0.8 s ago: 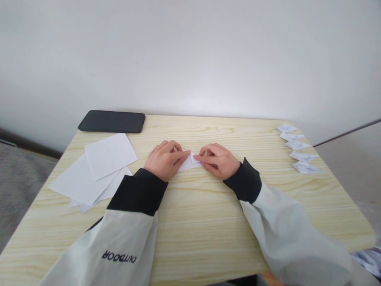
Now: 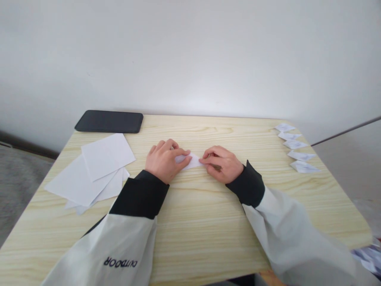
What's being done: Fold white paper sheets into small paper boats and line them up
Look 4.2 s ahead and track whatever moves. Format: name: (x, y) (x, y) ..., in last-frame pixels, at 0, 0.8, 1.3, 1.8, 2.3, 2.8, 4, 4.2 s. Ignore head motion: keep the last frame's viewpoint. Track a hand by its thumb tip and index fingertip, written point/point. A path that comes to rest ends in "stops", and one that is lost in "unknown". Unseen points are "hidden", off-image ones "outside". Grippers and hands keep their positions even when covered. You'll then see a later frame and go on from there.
partly folded white paper: (192, 161) (188, 165) (189, 169) (189, 169) (192, 167) (196, 157) (194, 149) (194, 149)
left hand: (189, 156)/(188, 153) (192, 156)/(191, 157) (190, 157)/(193, 160) (191, 158)/(190, 162) (182, 159)/(196, 160) (188, 158)/(192, 157) (190, 163)/(194, 155) (190, 163)/(195, 157)
right hand: (207, 164)/(200, 165) (198, 159)/(199, 161) (202, 160)/(202, 164) (206, 159)/(205, 164) (207, 153)/(209, 158) (206, 157)/(204, 149) (204, 149)/(207, 153) (204, 150)/(207, 152)

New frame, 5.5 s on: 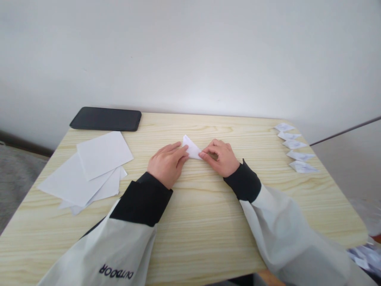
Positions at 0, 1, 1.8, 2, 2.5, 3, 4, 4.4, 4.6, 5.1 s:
left hand: (187, 155)/(190, 152) (187, 157)/(192, 158) (185, 158)/(191, 160) (185, 158)/(191, 159) (186, 159)/(191, 160) (186, 159)/(192, 160) (191, 157)/(192, 153) (193, 160)/(193, 153) stops
right hand: (199, 154)/(201, 157) (198, 153)/(204, 156) (198, 153)/(205, 154) (199, 155)/(205, 153) (197, 157)/(204, 152) (199, 157)/(204, 151) (197, 159)/(203, 151) (198, 159)/(203, 151) (201, 157)/(204, 150) (197, 160)/(203, 154)

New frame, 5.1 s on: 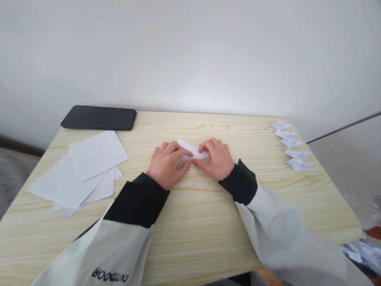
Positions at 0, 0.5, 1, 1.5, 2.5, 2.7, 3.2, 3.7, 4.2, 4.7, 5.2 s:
left hand: (190, 160)/(190, 156) (187, 161)/(190, 151) (188, 160)/(190, 151) (189, 159)/(189, 151) (187, 158)/(187, 146) (187, 158)/(188, 146) (187, 157)/(186, 148) (187, 156)/(184, 152) (183, 156)/(176, 150) stops
right hand: (193, 160)/(200, 153) (194, 160)/(200, 154) (201, 159)/(201, 152) (200, 158)/(200, 147) (193, 158)/(194, 147) (193, 158)/(193, 149) (193, 158)/(193, 151) (196, 157)/(194, 154) (198, 156)/(193, 150) (200, 153)/(195, 151) (200, 153)/(195, 152)

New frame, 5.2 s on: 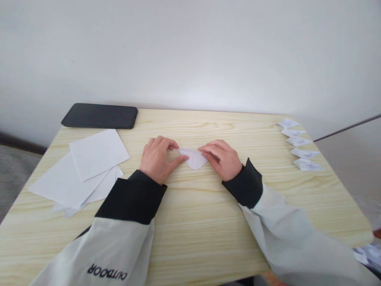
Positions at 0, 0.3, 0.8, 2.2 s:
left hand: (184, 156)/(176, 149) (185, 157)/(178, 151) (185, 158)/(179, 154) (181, 165)/(185, 160)
right hand: (203, 152)/(198, 151) (203, 153)/(196, 152) (198, 157)/(196, 151) (212, 167)/(204, 163)

